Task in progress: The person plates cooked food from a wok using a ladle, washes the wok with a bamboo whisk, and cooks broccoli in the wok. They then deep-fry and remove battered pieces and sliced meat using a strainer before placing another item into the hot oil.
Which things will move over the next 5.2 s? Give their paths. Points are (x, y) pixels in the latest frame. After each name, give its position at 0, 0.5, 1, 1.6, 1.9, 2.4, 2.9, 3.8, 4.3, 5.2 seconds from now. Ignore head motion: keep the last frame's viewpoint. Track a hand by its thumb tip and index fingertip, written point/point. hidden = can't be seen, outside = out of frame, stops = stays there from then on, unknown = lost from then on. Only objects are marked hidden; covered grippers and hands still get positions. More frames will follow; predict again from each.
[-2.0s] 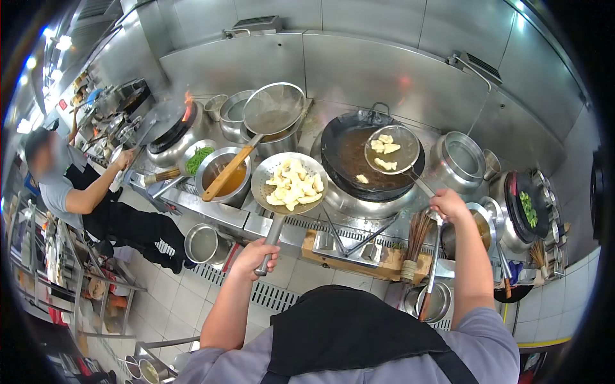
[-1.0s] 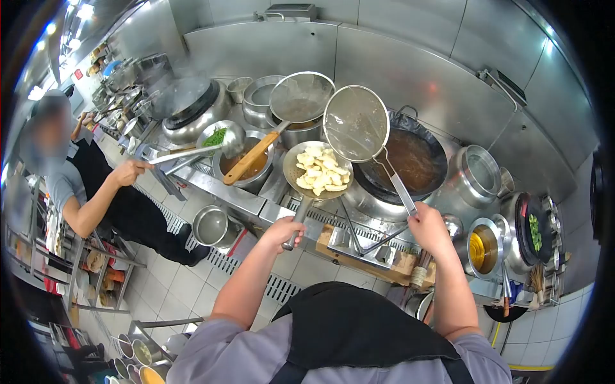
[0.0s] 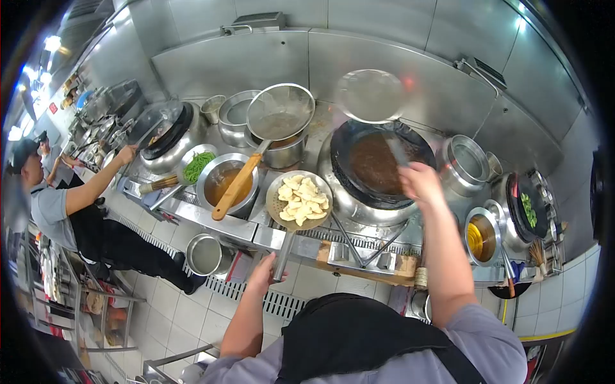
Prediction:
steel-handled mesh strainer: (371, 96) (279, 112) stops
steel meat bowl: hidden hidden outside outside outside outside outside (348, 313) (301, 291) (370, 196)
sliced meat: hidden hidden hidden outside outside outside outside (339, 317) (296, 296) (355, 197)
long steel tongs: (367, 246) (367, 246) (367, 246) (367, 246) (367, 246) (367, 246) (367, 246) (367, 246) (372, 236) (410, 213)
left hand: (274, 255)/(278, 259) (282, 309)/(279, 309) (358, 313)/(356, 307) outside outside outside (388, 371)/(392, 365) (324, 309)/(323, 303) (275, 295)/(278, 289) (342, 193)/(343, 194)
right hand: (402, 171)/(403, 173) (298, 182)/(294, 184) (398, 336)/(399, 327) outside outside outside outside (400, 280)/(380, 288) (368, 240)/(362, 239) (445, 240)/(455, 231)

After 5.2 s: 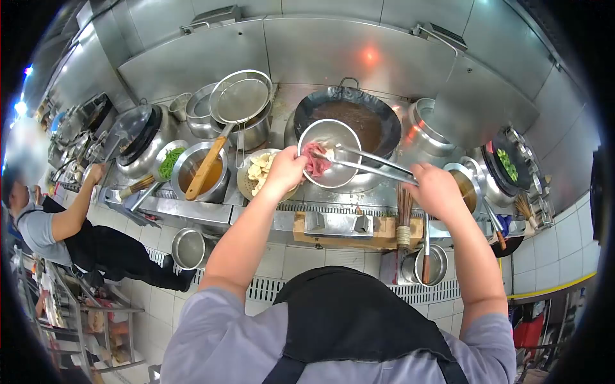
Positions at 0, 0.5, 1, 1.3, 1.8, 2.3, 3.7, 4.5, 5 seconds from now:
steel meat bowl: (329, 154) (291, 155) (281, 167) (286, 150) (283, 150) (278, 153) (265, 200) (283, 203) (368, 241)
sliced meat: (316, 159) (296, 168) (290, 182) (291, 165) (327, 120) (334, 128) stops
long steel tongs: (370, 163) (359, 104) (350, 102) (339, 140) (360, 119) (360, 109) (395, 148) (354, 213) hidden
left hand: (302, 156)/(304, 157) (275, 164)/(279, 162) (268, 179)/(272, 177) (271, 162)/(275, 162) (270, 159)/(274, 158) (267, 164)/(270, 164) (247, 212)/(250, 212) (258, 214)/(262, 212) (342, 242)/(345, 238)
right hand: (412, 185)/(420, 175) (407, 120)/(410, 108) (384, 120)/(394, 115) (384, 145)/(386, 127) (393, 129)/(400, 123) (398, 124)/(407, 117) (419, 182)/(433, 162) (348, 229)/(357, 231) (375, 272)/(379, 262)

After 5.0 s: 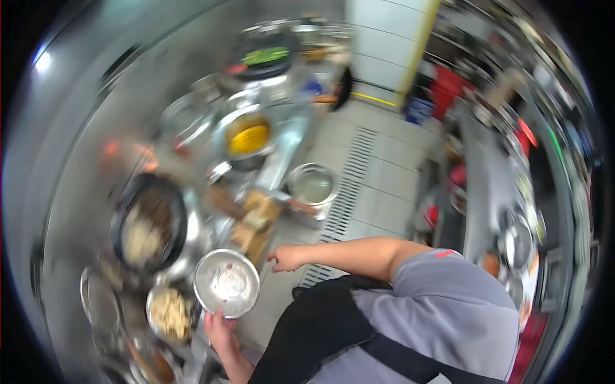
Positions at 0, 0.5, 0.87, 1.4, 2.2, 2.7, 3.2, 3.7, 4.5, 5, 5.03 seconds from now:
steel meat bowl: (227, 283) (444, 195) (495, 183) (506, 179) stops
steel vegetable bowl: hidden (543, 220) (543, 220) (543, 220) (542, 199) (429, 100) (364, 74) (262, 28) (242, 16) (256, 45) (254, 43)
sliced green vegetables: hidden (542, 221) (542, 221) (542, 221) (541, 203) (435, 106) (371, 76) (266, 25) (260, 56) stops
left hand: (219, 307)/(219, 300) (438, 192)/(437, 194) (496, 182)/(493, 183) (457, 172)/(455, 176) (420, 138)/(419, 141) (433, 91)/(431, 81) (375, 69)/(365, 66) (346, 76)/(340, 78) (413, 117)/(417, 124) (426, 133)/(430, 140) (428, 134)/(432, 141)
right hand: (274, 270)/(269, 258) (457, 258)/(453, 250) (490, 268)/(487, 262) (546, 223)/(541, 227) (546, 212)/(544, 211) (443, 106)/(441, 105) (374, 66)/(375, 67) (268, 18)/(266, 19) (252, 14)/(250, 14) (260, 39)/(259, 39) (259, 37)/(257, 38)

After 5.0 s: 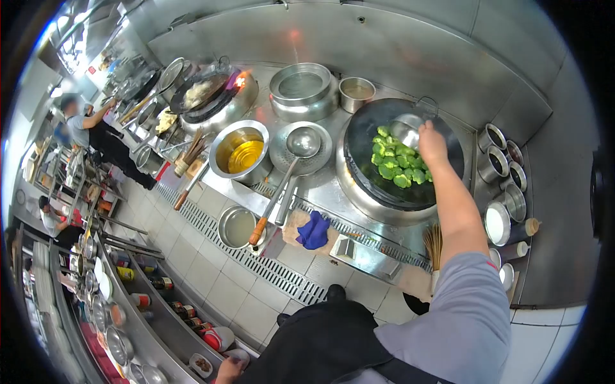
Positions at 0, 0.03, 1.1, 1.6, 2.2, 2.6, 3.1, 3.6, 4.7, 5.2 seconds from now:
steel-handled mesh strainer: (171, 75) (171, 75) (171, 75) (171, 75) (171, 75) (171, 75) (171, 75) (171, 75) (199, 72) (202, 70)
steel vegetable bowl: (408, 131) (413, 125) (163, 342) (158, 383) hidden hidden hidden hidden hidden hidden
left hand: (242, 362)/(238, 362) (242, 364)/(238, 365) (178, 353)/(182, 349) outside (169, 364)/(179, 369) (155, 291)/(159, 294) (146, 281)/(147, 287) (143, 230)/(144, 232) (130, 113)/(137, 117) (146, 142)/(147, 145)
right hand: (423, 133)/(424, 131) (426, 129)/(427, 128) (186, 334)/(188, 333) (206, 352)/(206, 348) (221, 306)/(222, 298) (211, 279)/(216, 275) (137, 186)/(141, 187) (142, 105)/(150, 109) (168, 113)/(173, 109) (175, 111)/(182, 104)

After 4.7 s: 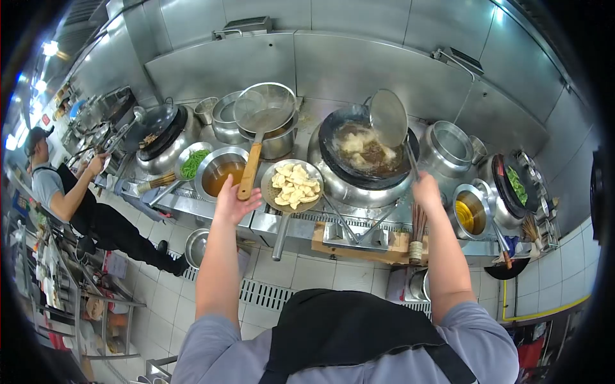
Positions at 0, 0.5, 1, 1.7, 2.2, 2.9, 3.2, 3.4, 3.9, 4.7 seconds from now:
perforated steel skimmer: (292, 186) (294, 186) (307, 196) outside hidden hidden hidden outside (324, 262) (294, 182)
steel-handled mesh strainer: (388, 118) (381, 115) (394, 102) (307, 130) (308, 133) (310, 137) (368, 108) (381, 108) (413, 111) (355, 142)
fried battered pieces: (295, 184) (296, 185) (312, 200) outside hidden outside outside outside hidden hidden
left hand: (230, 175)/(251, 182) (292, 232)/(294, 237) (345, 268)/(341, 270) outside unknown
right hand: (418, 183)/(416, 176) (432, 180)/(429, 170) (443, 168)/(438, 162) (371, 237)/(361, 230) (384, 247)/(374, 242) (399, 212)/(391, 211) (402, 159)/(395, 161) (421, 161)/(415, 162) (461, 162)/(458, 154) (399, 187)/(396, 186)

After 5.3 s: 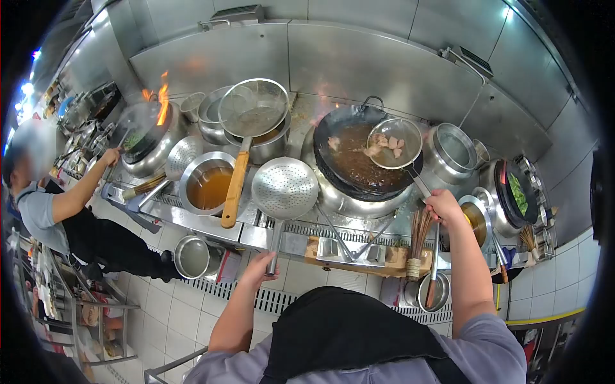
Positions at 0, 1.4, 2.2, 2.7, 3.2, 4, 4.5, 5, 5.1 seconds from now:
steel-handled mesh strainer: (394, 143) (399, 154) (418, 165) (406, 166) (391, 156) (387, 149) (387, 146) (385, 138) (381, 128)
sliced meat: (386, 145) (393, 146) (403, 157) (386, 161) (365, 151) (373, 141) (374, 139) (373, 130) (367, 124)
long steel ladle with wooden grip: (435, 259) (435, 259) (435, 259) (435, 259) (454, 248) (449, 168) (449, 154) (441, 178) (456, 179)
left hand: (272, 254)/(273, 257) (360, 145)/(350, 145) (394, 96)/(387, 93) (382, 225)/(390, 237) (395, 196)/(400, 200) (387, 214)/(389, 210) (389, 217)/(389, 212) (383, 200)/(386, 199) (374, 198)/(377, 197)
right hand: (426, 202)/(427, 201) (440, 244)/(434, 238) (440, 247)/(439, 247) (410, 224)/(408, 230) (429, 282)/(434, 277) (461, 175)/(453, 160) (462, 168)/(460, 161) (455, 206)/(454, 194) (458, 215)/(456, 198)

